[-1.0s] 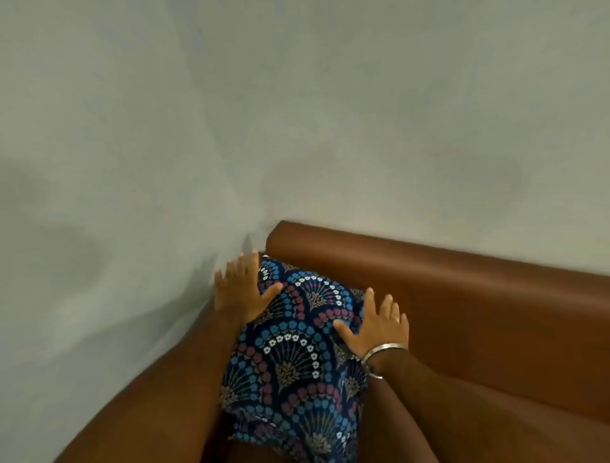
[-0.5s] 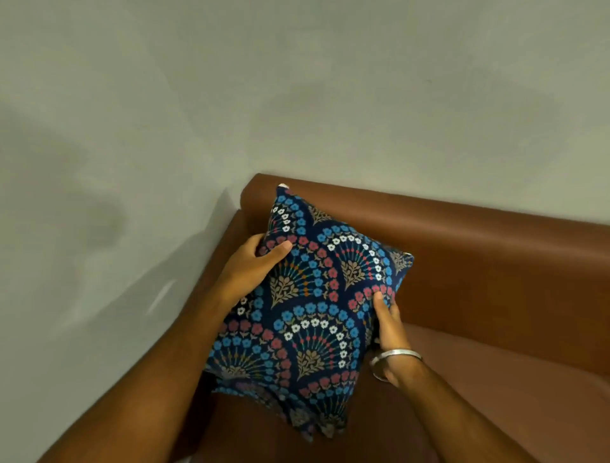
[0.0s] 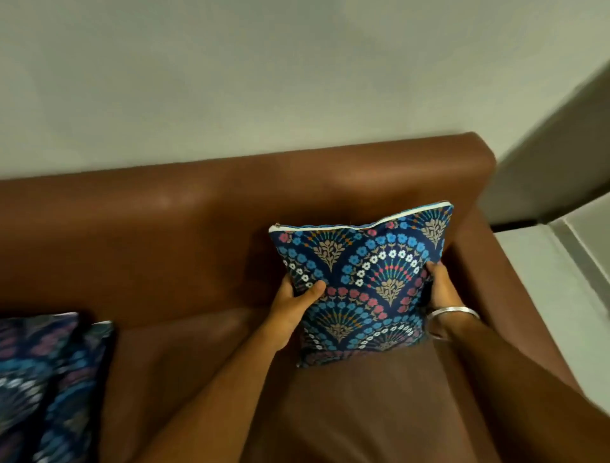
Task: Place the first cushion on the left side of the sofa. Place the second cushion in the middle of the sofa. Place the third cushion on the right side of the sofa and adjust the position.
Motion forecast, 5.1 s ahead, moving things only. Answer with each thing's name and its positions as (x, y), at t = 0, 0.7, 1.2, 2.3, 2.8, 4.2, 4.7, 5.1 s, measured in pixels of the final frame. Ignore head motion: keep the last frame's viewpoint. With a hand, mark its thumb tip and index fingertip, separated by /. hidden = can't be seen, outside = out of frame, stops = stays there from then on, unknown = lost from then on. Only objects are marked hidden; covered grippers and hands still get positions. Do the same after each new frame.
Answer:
blue fan-patterned cushion: (362, 284) (400, 296) (400, 296) (400, 296) (400, 296) (400, 296) (405, 283) (412, 284)
blue fan-patterned cushion: (24, 377) (24, 377) outside (288, 298) stops
blue fan-patterned cushion: (76, 396) (76, 396) (76, 396) (76, 396) outside outside stops
left hand: (332, 283)/(311, 266) (168, 341)/(148, 314) outside (85, 375)/(75, 367) outside (177, 417)/(173, 393) (391, 275)/(376, 274) (378, 298)/(359, 284)
right hand: (424, 259)/(406, 260) (222, 368)/(254, 325) outside/(40, 390) (233, 350)/(285, 359) (22, 380)/(58, 390) (284, 385)/(324, 349) (474, 277)/(451, 283) (451, 309)/(461, 302)

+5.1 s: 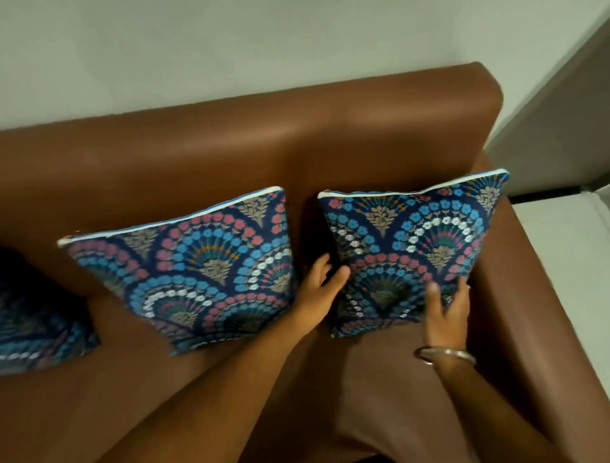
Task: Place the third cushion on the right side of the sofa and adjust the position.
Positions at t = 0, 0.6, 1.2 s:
blue fan-patterned cushion: (200, 272) (215, 276) (185, 279)
left hand: (348, 267)/(335, 253) (131, 276)/(125, 265) (99, 276)/(88, 266)
right hand: (432, 283)/(454, 276) (266, 262)/(286, 263) (242, 272)/(255, 259)

